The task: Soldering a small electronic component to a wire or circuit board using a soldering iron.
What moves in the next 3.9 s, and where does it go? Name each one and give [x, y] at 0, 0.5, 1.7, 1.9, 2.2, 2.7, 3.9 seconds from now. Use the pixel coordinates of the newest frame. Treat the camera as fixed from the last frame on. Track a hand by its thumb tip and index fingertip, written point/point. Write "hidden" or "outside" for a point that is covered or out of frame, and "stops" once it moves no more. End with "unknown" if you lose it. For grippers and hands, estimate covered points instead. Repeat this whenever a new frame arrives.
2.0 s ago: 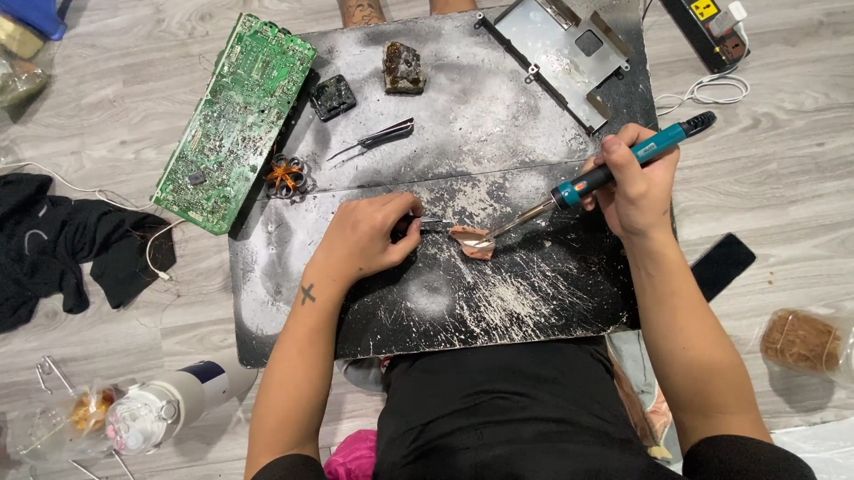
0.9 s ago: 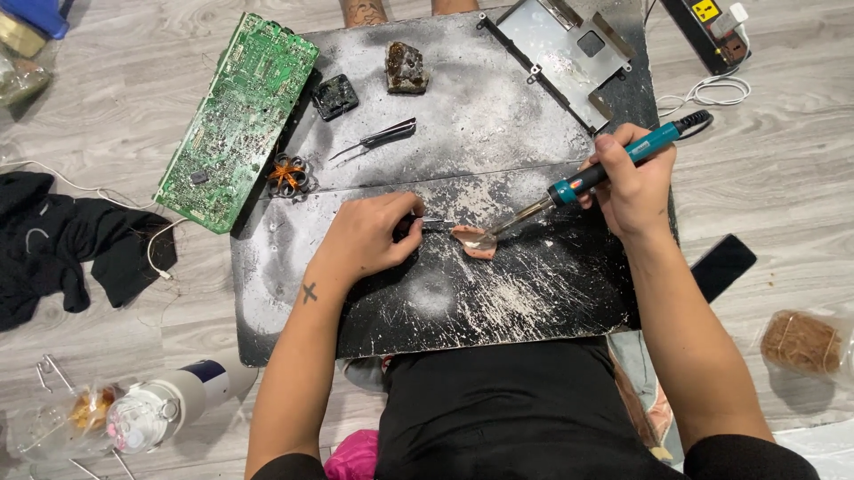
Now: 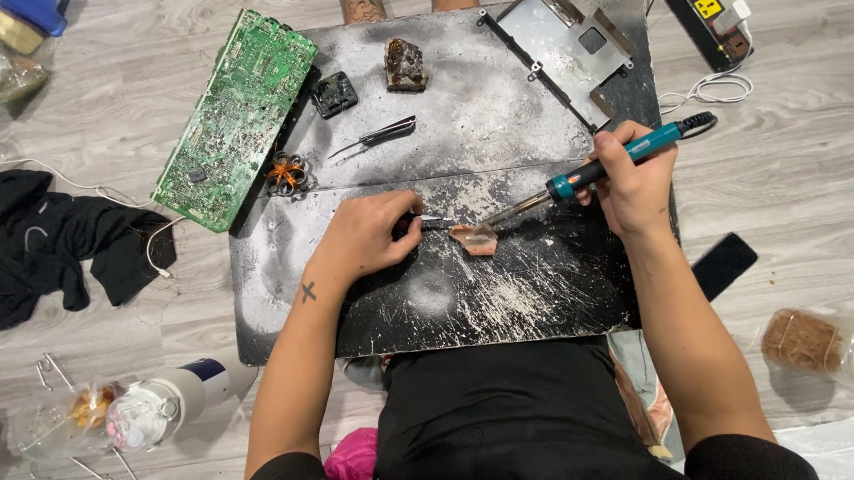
left hand: [418, 218]/[413, 214] [419, 218]/[413, 216] [419, 220]/[412, 215] [417, 218]/[413, 215] [419, 225]/[419, 217] [430, 242]/[429, 234] [427, 239]/[426, 230]

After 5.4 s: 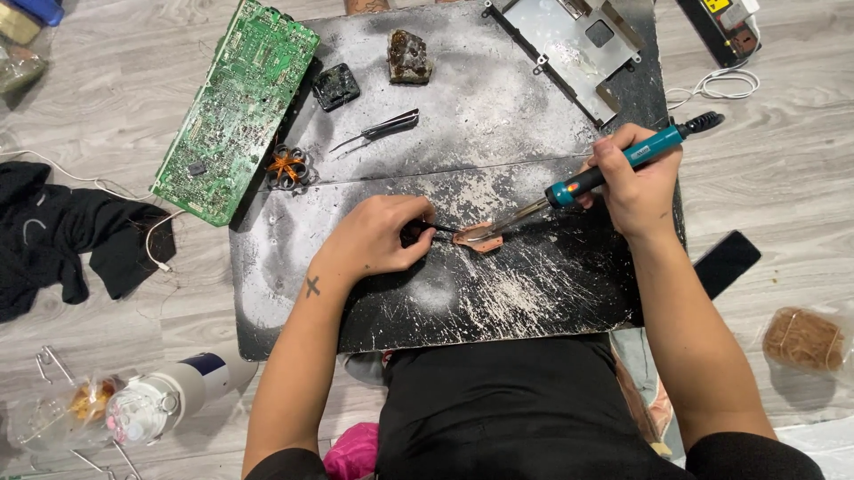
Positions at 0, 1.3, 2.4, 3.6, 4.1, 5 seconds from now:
teal soldering iron: [591, 179] [614, 168] stops
curved pinkish shard: [480, 237] [480, 238] [480, 239] [468, 239] [465, 239] [459, 226]
left hand: [430, 234]/[427, 225] [416, 231]/[417, 216] [449, 247]/[445, 232] [444, 250]/[444, 216] [465, 254]/[469, 215] [464, 229]/[463, 201]
right hand: [602, 139]/[601, 171] [634, 128]/[638, 149] [638, 128]/[644, 151] [634, 128]/[642, 151] stops

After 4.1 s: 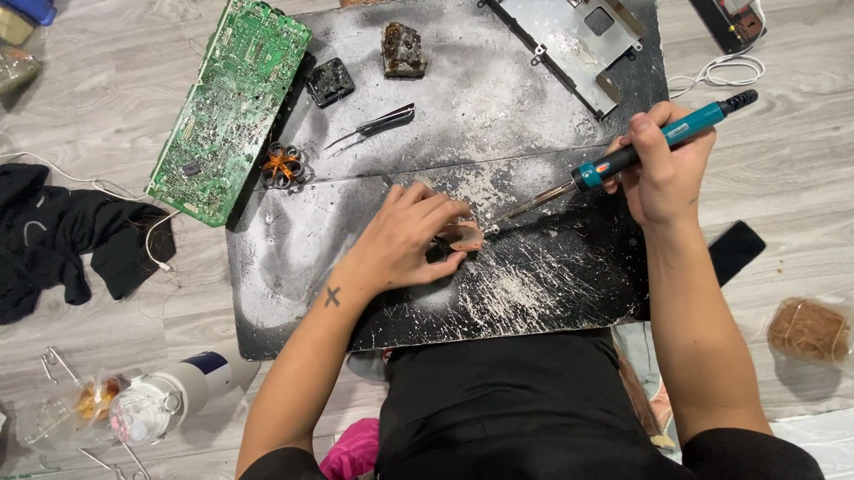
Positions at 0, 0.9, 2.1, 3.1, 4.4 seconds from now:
teal soldering iron: [619, 160] [616, 160] [593, 169] [585, 172] [575, 179]
curved pinkish shard: [463, 236] [456, 223] [458, 238] [457, 239] [446, 233]
left hand: [463, 251]/[467, 211] [462, 226]/[461, 197] [458, 260]/[447, 220] [452, 257]/[463, 212] [442, 254]/[442, 220]
right hand: [636, 122]/[643, 142] [633, 120]/[640, 140] [604, 130]/[605, 160] [594, 135]/[595, 163] [584, 144]/[584, 169]

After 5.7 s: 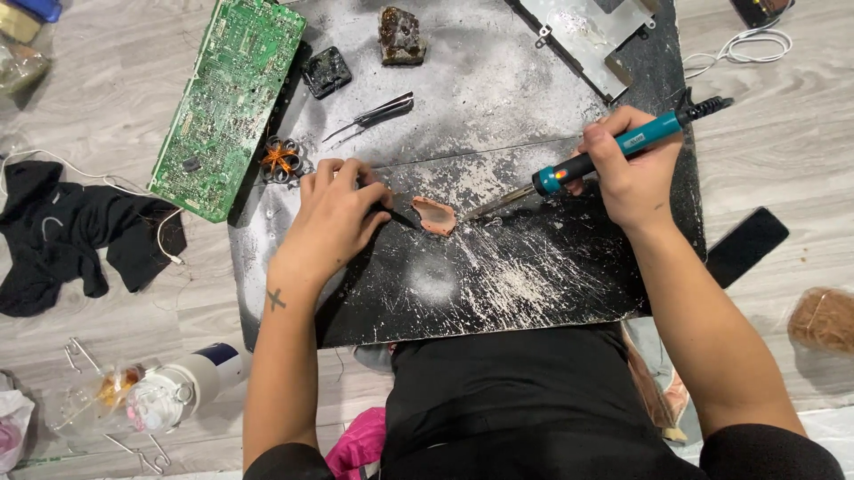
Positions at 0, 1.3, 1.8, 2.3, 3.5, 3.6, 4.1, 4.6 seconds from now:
black tweezers: [392, 215] [368, 220] [371, 218] [380, 217] [387, 204] [387, 200] [388, 193] [390, 194]
curved pinkish shard: [435, 216] [435, 216] [435, 216] [435, 216] [434, 200] [434, 196] stops
left hand: [381, 218]/[381, 209] [365, 219]/[362, 212] [365, 219]/[365, 211] [367, 229]/[386, 203] [375, 215]/[386, 201] [374, 211]/[388, 196] stops
right hand: [588, 123]/[586, 155] [594, 127]/[601, 144] [591, 127]/[599, 146] [592, 127]/[599, 145] [597, 125]/[601, 142] [597, 125]/[605, 143] [600, 113]/[602, 146] [589, 111]/[590, 142]

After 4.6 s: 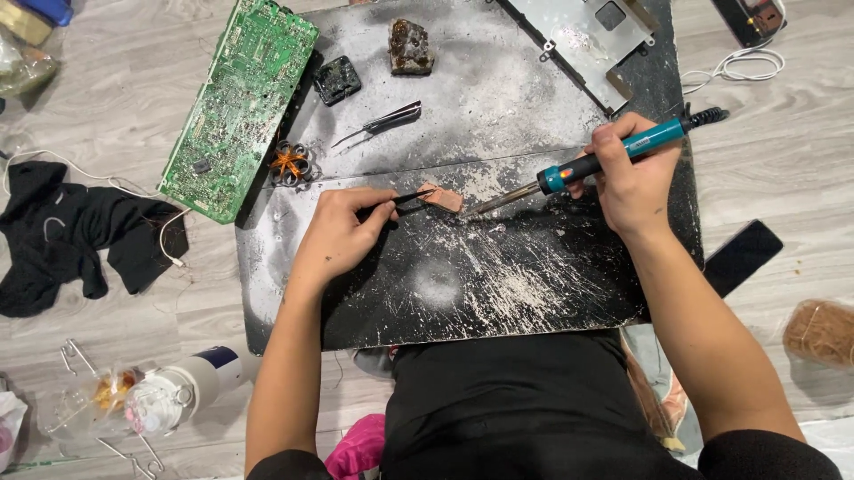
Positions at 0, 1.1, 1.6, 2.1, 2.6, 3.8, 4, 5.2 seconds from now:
teal soldering iron: [586, 165] [588, 167] [587, 167] [586, 160] [548, 203] [578, 183] [578, 180] [617, 178]
black tweezers: [398, 200] [398, 200] [395, 205] [393, 203] [396, 256] [412, 243] [412, 239] [419, 247]
curved pinkish shard: [442, 197] [442, 198] [441, 195] [435, 188] [435, 238] [437, 205] stops
left hand: [385, 210]/[399, 198] [385, 211]/[399, 202] [381, 211]/[395, 201] [378, 213]/[390, 200] [384, 265]/[395, 255] [399, 254]/[411, 241] [401, 251]/[410, 239] [413, 256]/[425, 245]
right hand: [592, 124]/[592, 153] [594, 128]/[595, 157] [598, 129]/[597, 157] [595, 121]/[595, 153] [550, 170]/[549, 195] [584, 150]/[576, 174] [587, 147]/[579, 172] [643, 127]/[630, 166]

